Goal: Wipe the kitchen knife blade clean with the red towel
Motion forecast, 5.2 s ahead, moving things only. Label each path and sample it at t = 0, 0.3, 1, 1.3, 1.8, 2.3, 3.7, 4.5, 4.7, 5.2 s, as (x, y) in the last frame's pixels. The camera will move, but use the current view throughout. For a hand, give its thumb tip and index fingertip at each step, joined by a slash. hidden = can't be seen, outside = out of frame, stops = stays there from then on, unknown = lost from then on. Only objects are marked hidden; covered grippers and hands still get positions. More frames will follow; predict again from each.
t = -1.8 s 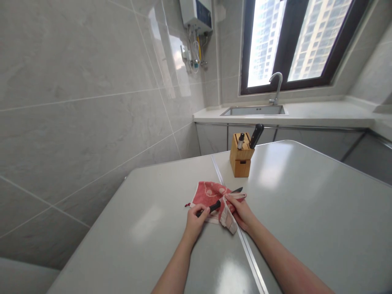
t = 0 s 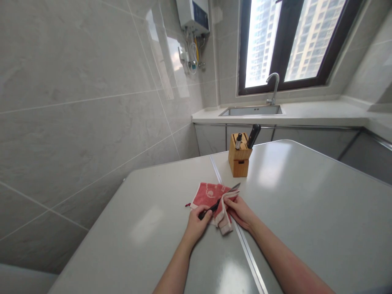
small black-handled knife: (219, 203) (221, 202) (222, 202) (221, 202) (220, 201) (220, 201) (223, 200) (211, 192) (211, 192) (216, 197)
left hand: (211, 210)/(212, 213) (215, 216)/(217, 216) (213, 211)/(216, 212) (212, 211)/(215, 211) (212, 212)/(214, 211) (211, 211)/(214, 212) (214, 213)/(218, 209) (204, 206)/(209, 205) (205, 206)/(209, 206) (206, 207)/(209, 217)

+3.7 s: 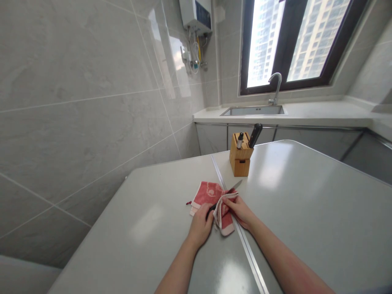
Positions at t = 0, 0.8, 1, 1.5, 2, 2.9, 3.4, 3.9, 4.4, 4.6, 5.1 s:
small black-handled knife: (224, 198) (212, 190) (212, 190) (216, 195) (221, 200) (222, 200) (222, 199) (221, 197) (215, 192) (217, 192) (223, 195)
left hand: (214, 211)/(218, 207) (205, 204)/(209, 203) (205, 204)/(209, 204) (207, 205)/(210, 215) (211, 208)/(216, 212) (206, 204)/(212, 211) (214, 210)/(213, 218) (212, 208)/(214, 214) (208, 206)/(211, 212) (209, 207)/(212, 212) (208, 206)/(213, 217)

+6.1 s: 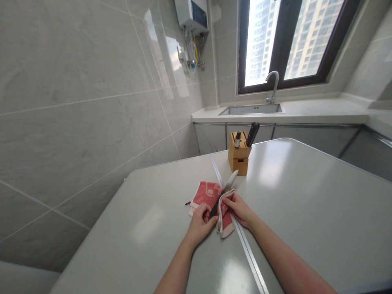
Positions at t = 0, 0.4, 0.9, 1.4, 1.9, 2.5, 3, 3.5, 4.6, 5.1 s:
left hand: (219, 216)/(211, 217) (219, 216)/(213, 218) (218, 216)/(214, 209) (214, 212)/(212, 207) (215, 212)/(214, 211) (210, 207)/(210, 219) (212, 209)/(213, 219) (214, 210)/(214, 215) (212, 209)/(214, 218) (213, 210)/(213, 220)

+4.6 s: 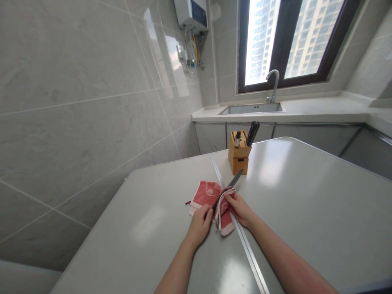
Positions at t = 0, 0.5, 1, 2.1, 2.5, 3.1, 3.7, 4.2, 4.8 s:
small black-handled knife: (227, 190) (227, 190) (227, 190) (221, 189) (215, 190) (207, 190) (200, 192) (202, 192) (219, 196)
red towel with pale border: (216, 201) (216, 201) (215, 201) (216, 211) (217, 215) (217, 216) (216, 216) (216, 210) (216, 208)
left hand: (212, 208)/(214, 217) (213, 209)/(213, 219) (214, 211)/(215, 219) (213, 211)/(209, 209) (209, 206)/(211, 204) (210, 207)/(212, 206) (206, 204)/(208, 205) (206, 204)/(208, 205) (215, 211)/(219, 212)
right hand: (224, 194)/(222, 194) (225, 192)/(220, 191) (224, 193)/(220, 191) (216, 207)/(214, 205) (214, 212)/(212, 209) (212, 211)/(209, 209) (213, 210)/(211, 208) (218, 199)/(216, 203) (218, 202)/(218, 203)

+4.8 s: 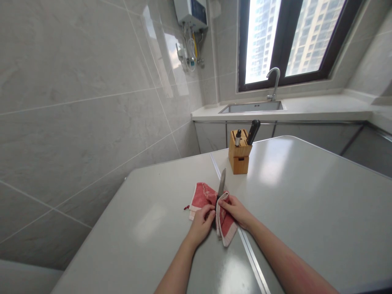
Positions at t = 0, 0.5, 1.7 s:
small black-handled knife: (219, 195) (226, 190) (223, 189)
right hand: (219, 201)/(218, 202) (223, 194)/(219, 192) (218, 202)/(216, 202)

